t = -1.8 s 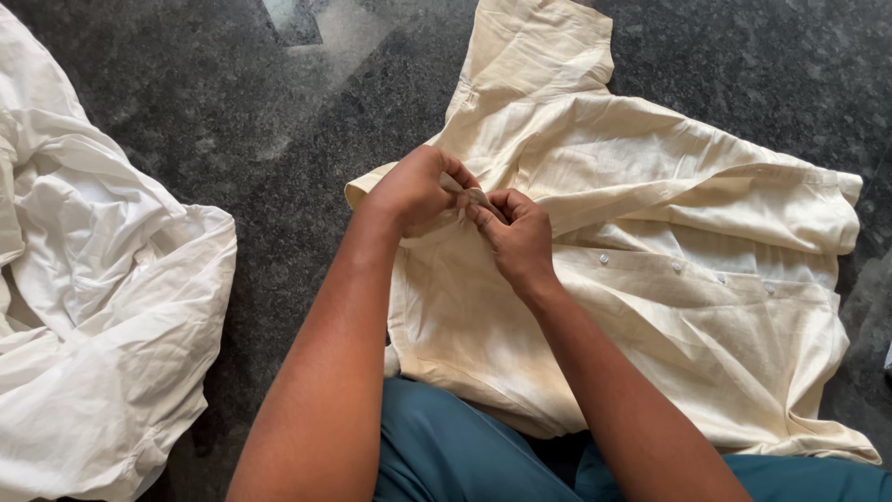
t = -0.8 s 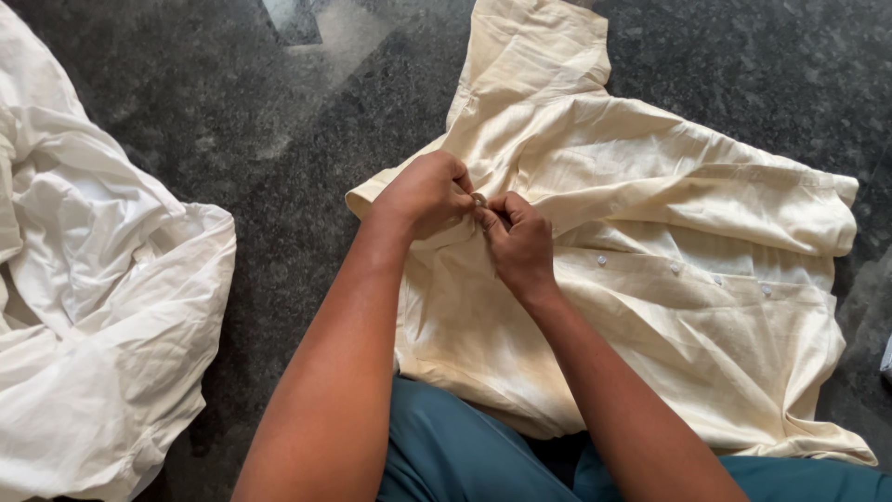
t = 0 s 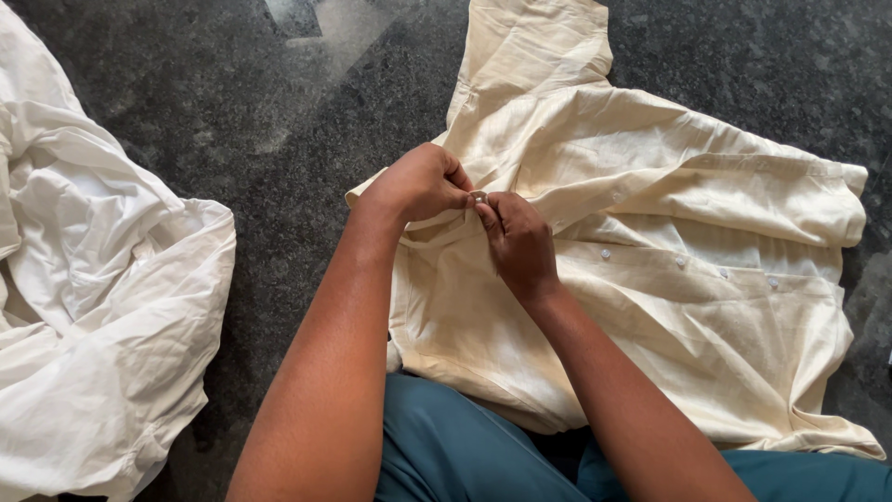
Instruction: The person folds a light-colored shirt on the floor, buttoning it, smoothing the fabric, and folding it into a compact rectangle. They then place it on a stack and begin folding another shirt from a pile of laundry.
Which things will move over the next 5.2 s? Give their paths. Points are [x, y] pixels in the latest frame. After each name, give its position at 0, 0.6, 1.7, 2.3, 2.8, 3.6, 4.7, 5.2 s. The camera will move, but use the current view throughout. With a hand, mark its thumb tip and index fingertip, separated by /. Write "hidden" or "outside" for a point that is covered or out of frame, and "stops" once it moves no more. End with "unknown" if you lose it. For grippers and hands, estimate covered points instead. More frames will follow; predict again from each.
right hand: [479, 204]/[489, 204] [481, 200]/[484, 195] [477, 199]/[478, 202] [484, 197]/[484, 194] [479, 209]/[495, 211] [462, 255]/[466, 240] [473, 202]/[479, 198] [478, 198]/[485, 196]

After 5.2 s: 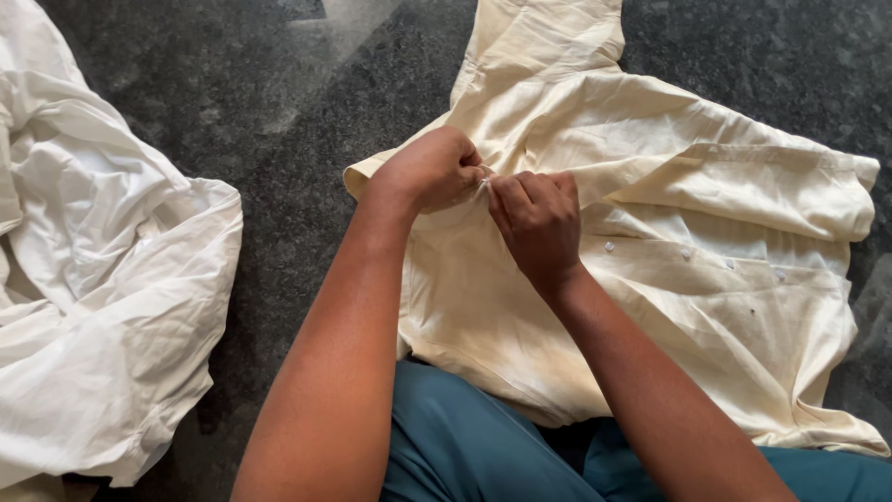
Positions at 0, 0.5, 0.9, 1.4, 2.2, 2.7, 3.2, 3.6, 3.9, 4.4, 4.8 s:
cream short-sleeved button shirt: [609, 231] [609, 233] [609, 234] [612, 233] [611, 231] [611, 231] [606, 234] [610, 229] [581, 277] [612, 243] [648, 242]
left hand: [483, 177]/[470, 185] [483, 171]/[475, 173] [487, 175]/[477, 172] [485, 184]/[480, 171] [480, 192]/[479, 179] [488, 189]/[475, 178] [488, 168]/[487, 171] [487, 174]/[474, 183] [485, 207]/[460, 167] [417, 128]/[427, 129] [685, 186]/[690, 147]
right hand: [487, 188]/[494, 186] [484, 191]/[489, 185] [487, 187]/[492, 187] [494, 177]/[499, 181] [495, 184]/[505, 180] [495, 180]/[502, 190] [491, 177]/[504, 189] [491, 185]/[505, 187] [559, 205]/[567, 180] [777, 291]/[795, 275] [821, 281]/[838, 273]

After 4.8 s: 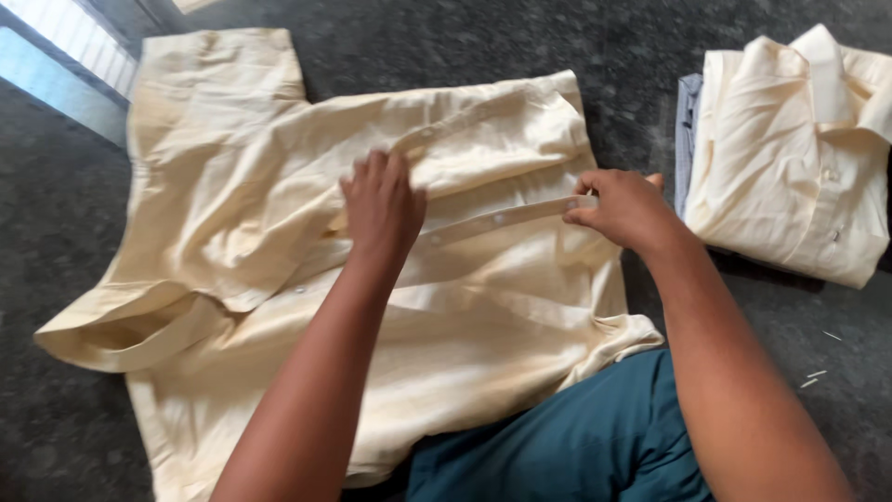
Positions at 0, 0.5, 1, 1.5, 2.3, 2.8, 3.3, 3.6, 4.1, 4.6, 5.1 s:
cream short-sleeved button shirt: [418, 258] [423, 270] [370, 269] [374, 251] [473, 250] [475, 259] [478, 261] [483, 263] [484, 262] [400, 241] [392, 247]
left hand: [422, 194]/[402, 161] [477, 181]/[482, 179] [502, 176]/[498, 179] [515, 193]/[513, 188] [538, 175]/[529, 175] [534, 190]/[524, 187] [544, 188]/[539, 182] [544, 188]/[542, 182] [548, 189]/[543, 185] [508, 196]/[506, 191] [505, 197]/[504, 195]
right hand: [570, 223]/[583, 207] [603, 200]/[612, 194] [540, 223]/[543, 219] [532, 206]/[532, 206] [546, 185]/[554, 180] [542, 197]/[547, 194] [542, 195]/[547, 186] [546, 194]/[555, 180] [540, 195]/[555, 168] [527, 196]/[527, 197] [526, 199]/[528, 202]

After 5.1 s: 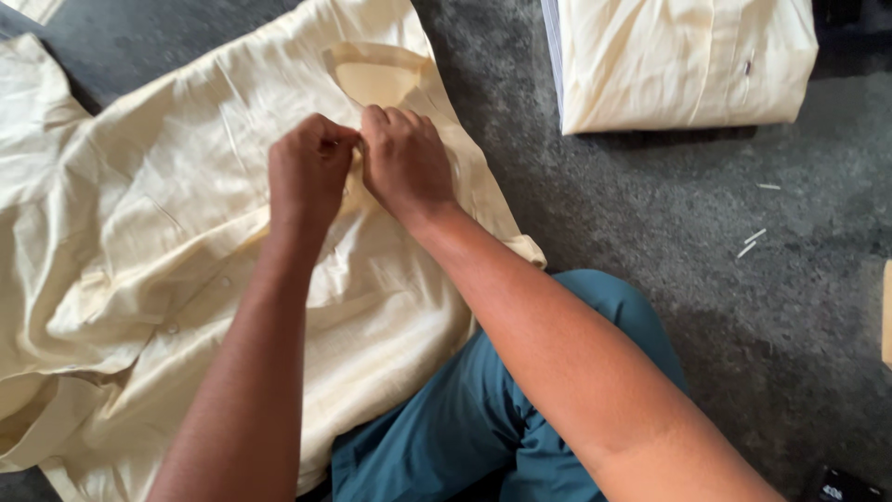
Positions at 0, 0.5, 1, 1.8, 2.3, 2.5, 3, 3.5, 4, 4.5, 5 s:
cream short-sleeved button shirt: [223, 251] [232, 255] [236, 259] [226, 264] [286, 251] [272, 242] [258, 255] [239, 273] [241, 266] stops
left hand: [348, 138]/[347, 135] [351, 149]/[354, 142] [352, 137]/[362, 142] [357, 151]/[350, 141] [273, 194]/[277, 166] [250, 247]/[209, 211] [107, 371]/[64, 358] [32, 377]/outside [70, 393]/[43, 427] [33, 386]/outside [53, 392]/[0, 428]
right hand: [367, 133]/[371, 135] [355, 149]/[359, 147] [362, 147]/[362, 138] [366, 146]/[369, 141] [440, 89]/[448, 71] [423, 116]/[447, 92] [434, 113]/[447, 99] [423, 107]/[427, 95] [440, 86]/[437, 86] [430, 119]/[421, 100] [406, 120]/[404, 108]

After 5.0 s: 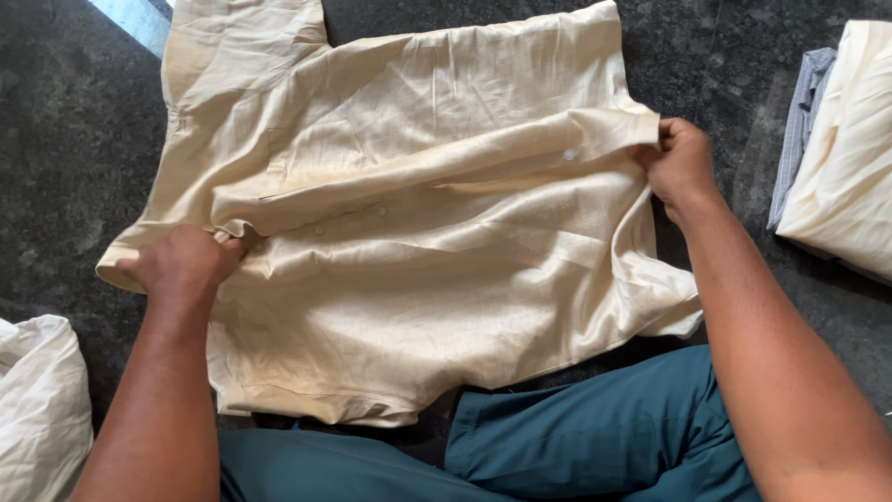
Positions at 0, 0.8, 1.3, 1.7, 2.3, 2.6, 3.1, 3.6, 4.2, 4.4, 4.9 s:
cream short-sleeved button shirt: [425, 206] [429, 186] [425, 180] [408, 173] [391, 178] [389, 199] [359, 254] [325, 253] [373, 105] [338, 48] [344, 22]
left hand: [249, 243]/[201, 253] [212, 202]/[202, 202] [202, 218]/[134, 210] [230, 345]/[225, 365] [103, 337]/[141, 339] outside outside unknown
right hand: [634, 145]/[636, 134] [665, 130]/[676, 131] [673, 159]/[705, 145] [648, 255]/[686, 275] [699, 235]/[688, 227] [744, 253]/[702, 233] [861, 214]/[825, 179] outside outside outside [570, 107]/[583, 117]

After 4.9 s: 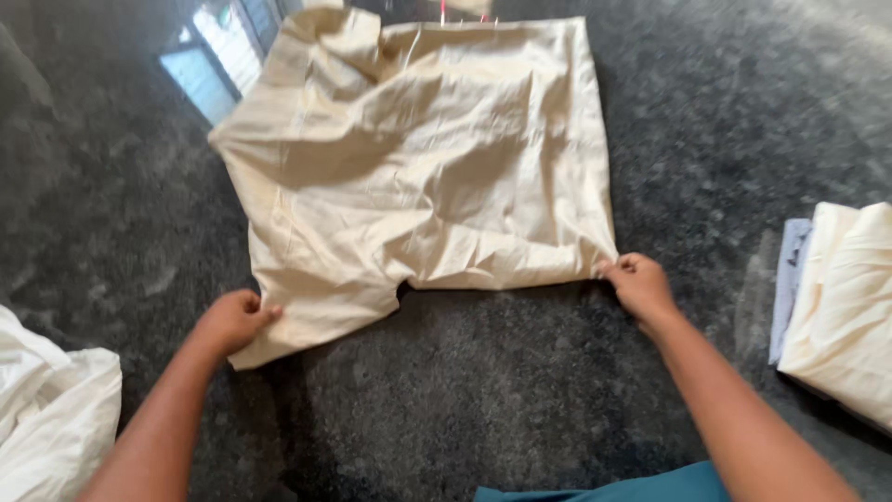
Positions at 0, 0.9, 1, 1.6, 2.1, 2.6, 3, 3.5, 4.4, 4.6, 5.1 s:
cream short-sleeved button shirt: [425, 160] [416, 221] [419, 229] [436, 245] [444, 268] [436, 265] [433, 255] [437, 260] [426, 272] stops
left hand: [281, 311]/[262, 313] [169, 338]/[194, 333] [222, 426]/[201, 425] [259, 346]/[229, 363] [249, 341]/[234, 370] [238, 269]/[228, 275] [229, 267]/[217, 266] [247, 329]/[180, 329] [235, 480]/[234, 464] [213, 398]/[213, 398] [250, 494]/[243, 450]
right hand: [602, 264]/[611, 273] [648, 325]/[650, 328] [654, 330]/[658, 332] [666, 350]/[664, 351] [658, 321]/[683, 316] [612, 245]/[640, 248] [635, 242]/[665, 220] [646, 289]/[684, 279] [670, 402]/[667, 397] [703, 353]/[701, 356] [667, 416]/[649, 353]

